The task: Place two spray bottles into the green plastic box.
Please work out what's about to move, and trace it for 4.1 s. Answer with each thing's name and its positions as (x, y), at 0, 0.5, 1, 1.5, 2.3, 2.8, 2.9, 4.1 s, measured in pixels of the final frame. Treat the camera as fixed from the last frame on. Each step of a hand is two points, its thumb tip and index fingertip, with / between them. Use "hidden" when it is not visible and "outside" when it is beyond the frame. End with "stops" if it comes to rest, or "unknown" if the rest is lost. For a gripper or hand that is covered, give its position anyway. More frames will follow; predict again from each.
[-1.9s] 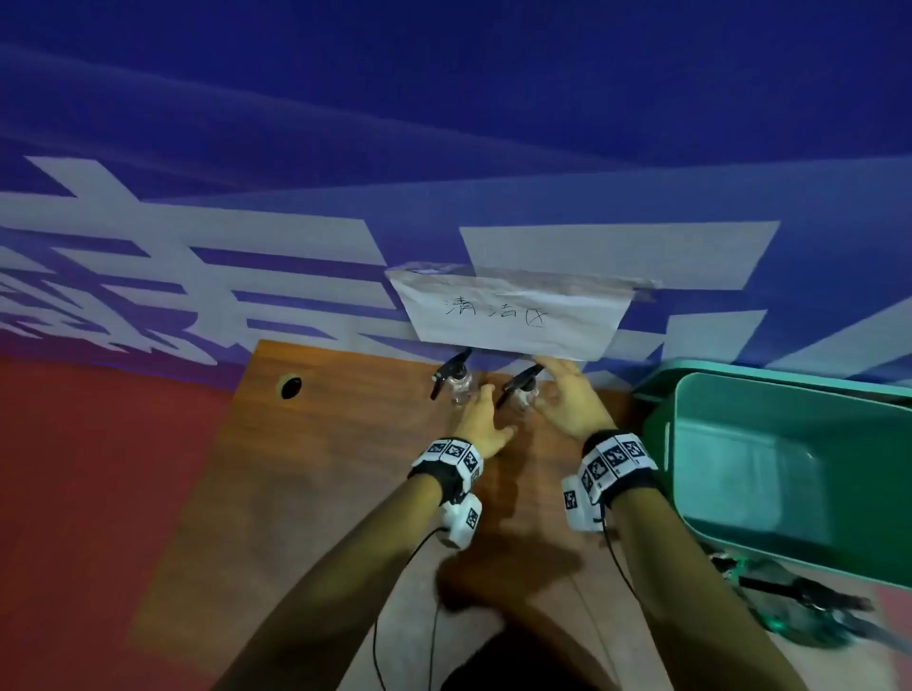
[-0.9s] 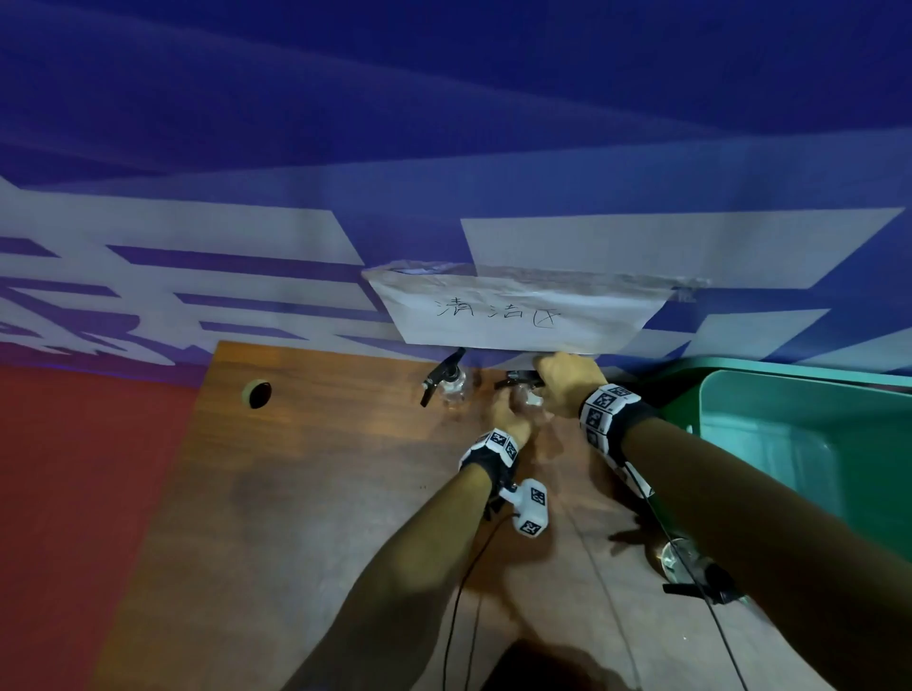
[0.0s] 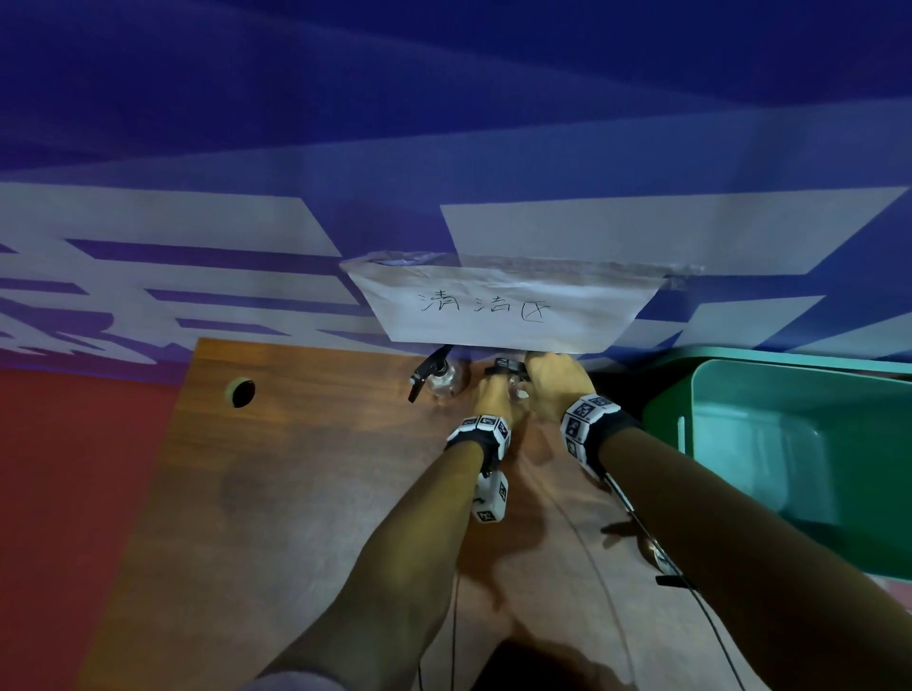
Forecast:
left hand: (524, 404)/(523, 399) (521, 400)/(524, 402) (524, 401)/(522, 399) (523, 407)/(518, 397) (457, 432)/(466, 431) (443, 426)/(443, 414) (447, 419)/(437, 400) (442, 412)/(426, 389)
right hand: (524, 382)/(534, 376) (519, 384)/(533, 374) (517, 383)/(533, 377) (522, 381)/(534, 373) (502, 423)/(518, 404) (453, 404)/(442, 364) (439, 388)/(431, 345) (446, 388)/(448, 378)

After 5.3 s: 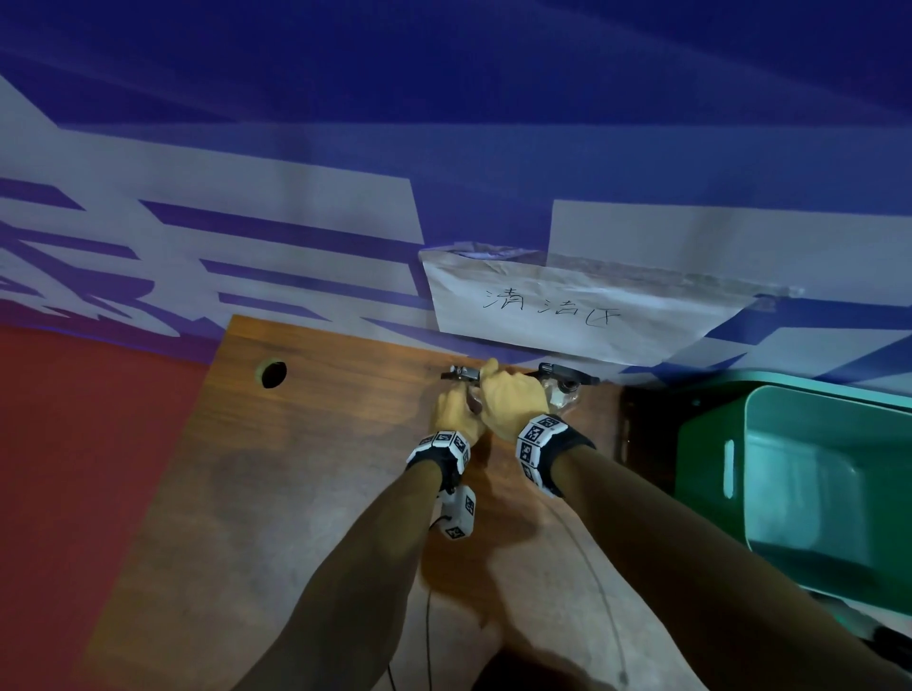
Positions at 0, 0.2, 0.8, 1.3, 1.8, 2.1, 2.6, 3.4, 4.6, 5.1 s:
clear spray bottle with black trigger: (561, 388) (561, 388) (561, 388) (561, 388) (554, 392) (553, 408) (596, 421) outside outside (901, 519)
clear spray bottle with black trigger: (470, 388) (470, 384) (470, 384) (477, 386) (482, 387) (479, 392) (509, 412) (836, 552) (833, 544) (796, 508)
right hand: (487, 390)/(493, 365) (489, 389)/(493, 366) (483, 386)/(491, 367) (512, 410)/(505, 374) (565, 393)/(569, 368) (562, 410)/(565, 401) (619, 424)/(614, 424) outside outside outside

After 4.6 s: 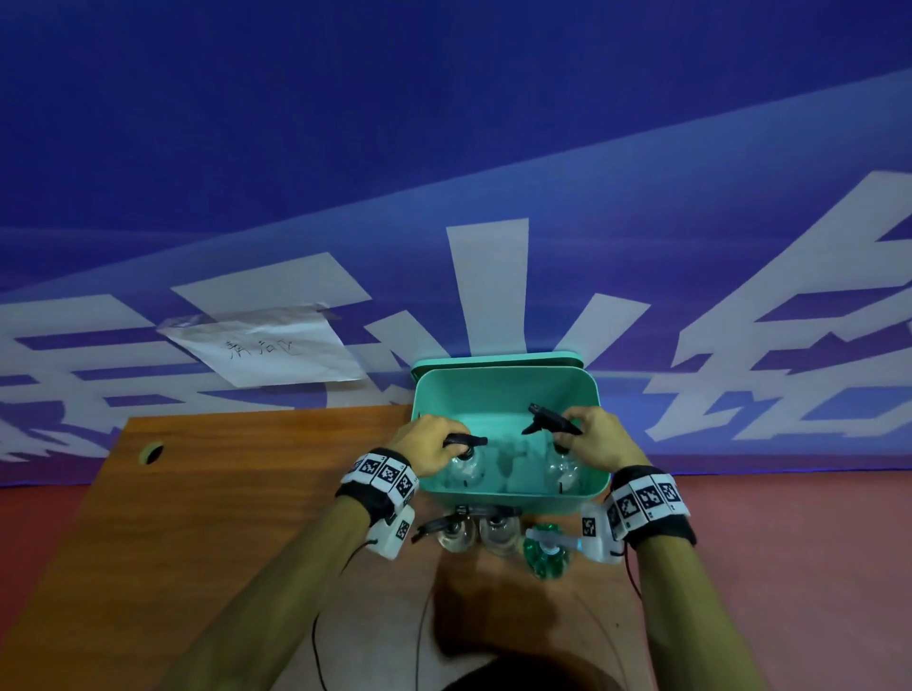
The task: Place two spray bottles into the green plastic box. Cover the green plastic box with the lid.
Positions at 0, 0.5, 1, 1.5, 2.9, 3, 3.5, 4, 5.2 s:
clear spray bottle with black trigger: (561, 454) (535, 438) (537, 452) (535, 450) (541, 455) stops
green plastic lid: (497, 360) (497, 360) (497, 360) (497, 360) (505, 359) (503, 355) (520, 341) (558, 382) (524, 366)
left hand: (465, 446)/(469, 443) (471, 434)/(477, 437) (472, 441)/(479, 441) (465, 441)/(471, 433) (445, 358)/(444, 365) (446, 354)/(444, 363) (460, 316)/(460, 313) (459, 371)/(478, 379) (412, 437)/(403, 430)
right hand: (557, 436)/(556, 432) (536, 434)/(535, 428) (536, 451)/(534, 444) (529, 457)/(533, 443) (554, 390)/(561, 391) (555, 386)/(559, 386) (579, 377)/(579, 379) (655, 426)/(640, 393) (630, 446)/(637, 430)

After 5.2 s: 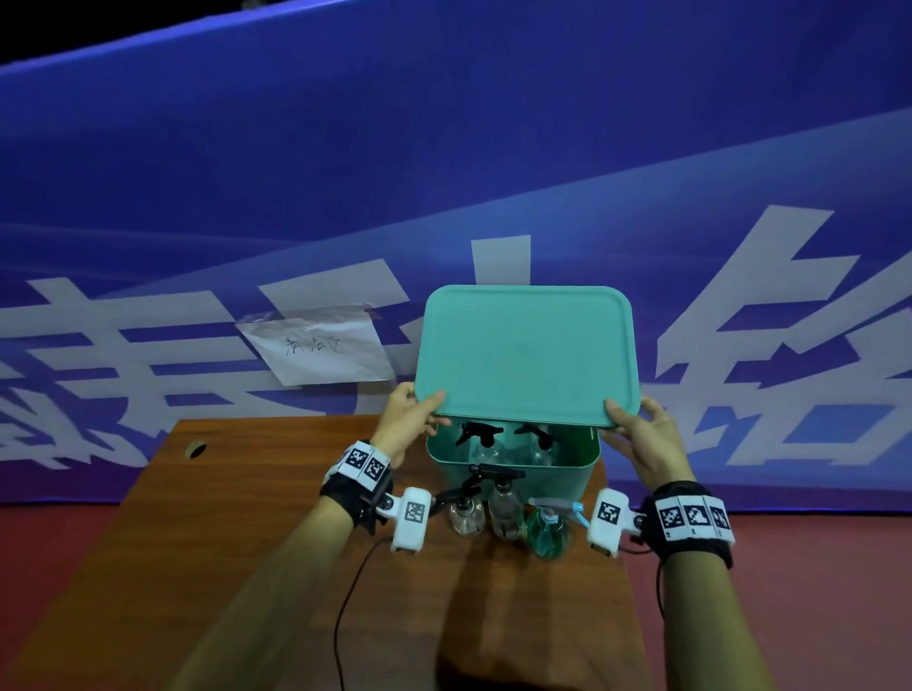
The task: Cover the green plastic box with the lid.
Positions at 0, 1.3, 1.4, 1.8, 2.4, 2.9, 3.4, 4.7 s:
green plastic lid: (527, 355) (518, 406) (516, 405) (511, 410) (511, 411) (513, 416) (513, 417) (514, 424)
left hand: (439, 394)/(431, 393) (449, 448)/(439, 433) (448, 449)/(436, 434) (444, 454)/(433, 437) (442, 448)/(430, 429) (440, 448)/(431, 440) (440, 448)/(425, 447) (447, 377)/(452, 377)
right hand: (609, 405)/(616, 397) (590, 441)/(604, 441) (589, 440)/(603, 440) (587, 445)/(601, 443) (585, 445)/(599, 442) (583, 445)/(597, 443) (579, 447)/(599, 447) (569, 372)/(573, 376)

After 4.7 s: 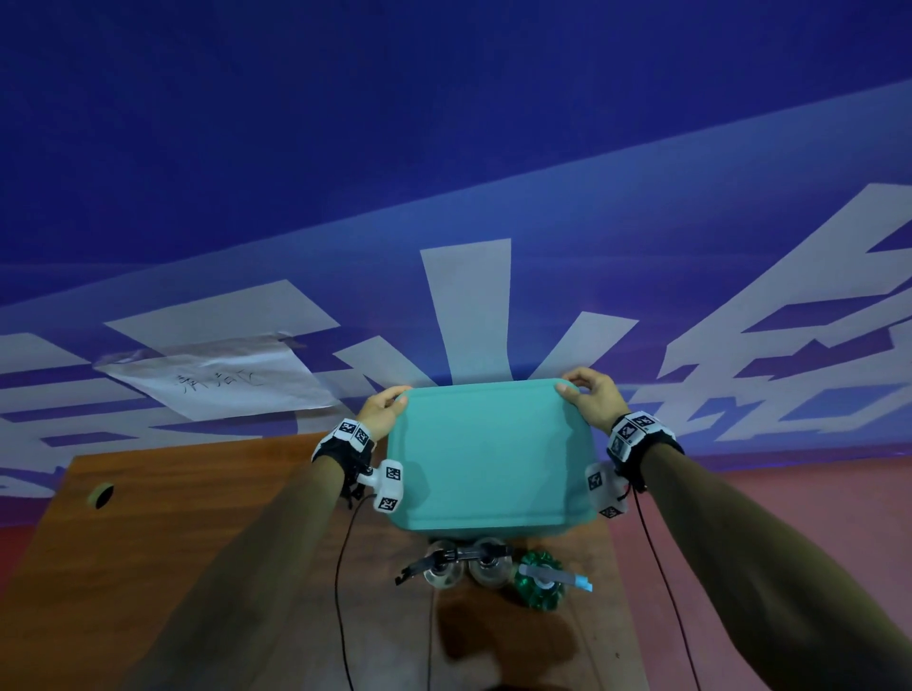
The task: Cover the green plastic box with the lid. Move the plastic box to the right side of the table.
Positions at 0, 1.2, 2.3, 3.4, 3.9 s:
small clear spray bottle with black trigger: (440, 567) (440, 567) (434, 578) (243, 509) (267, 464)
tall clear spray bottle with black trigger: (489, 563) (489, 563) (476, 582) (299, 475) (285, 442)
left hand: (405, 399)/(412, 396) (425, 456)/(405, 460) (397, 593)/(400, 594) (181, 511)/(182, 510) (192, 469)/(208, 445)
right hand: (558, 386)/(562, 389) (546, 434)/(582, 402) (453, 585)/(460, 565) (261, 460)/(265, 459) (243, 422)/(250, 423)

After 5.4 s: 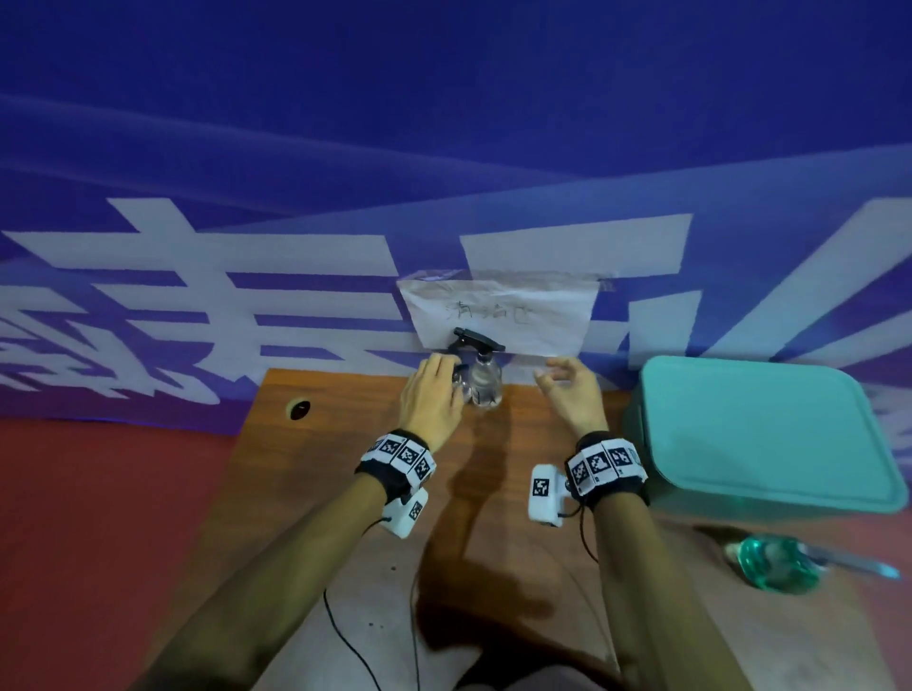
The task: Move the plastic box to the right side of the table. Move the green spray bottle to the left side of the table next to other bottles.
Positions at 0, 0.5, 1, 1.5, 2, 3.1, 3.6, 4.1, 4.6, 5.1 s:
green spray bottle: (779, 563) (779, 563) (785, 567) (762, 565) (668, 560) (547, 425) (539, 402) (534, 398) stops
left hand: (459, 386)/(457, 363) (756, 513)/(752, 498) (841, 594)/(837, 559) (793, 586)/(784, 571) (711, 572)/(680, 574) (539, 413)/(536, 408) (535, 400)/(532, 377) (532, 394)/(530, 383) (542, 394)/(532, 388) (539, 396)/(525, 391)
right hand: (536, 372)/(545, 365) (827, 502)/(837, 493) (886, 587)/(883, 582) (857, 554)/(860, 542) (732, 529)/(735, 540) (571, 386)/(577, 384) (562, 363)/(567, 362) (552, 364)/(562, 367) (545, 378)/(534, 360) (544, 380)/(536, 367)

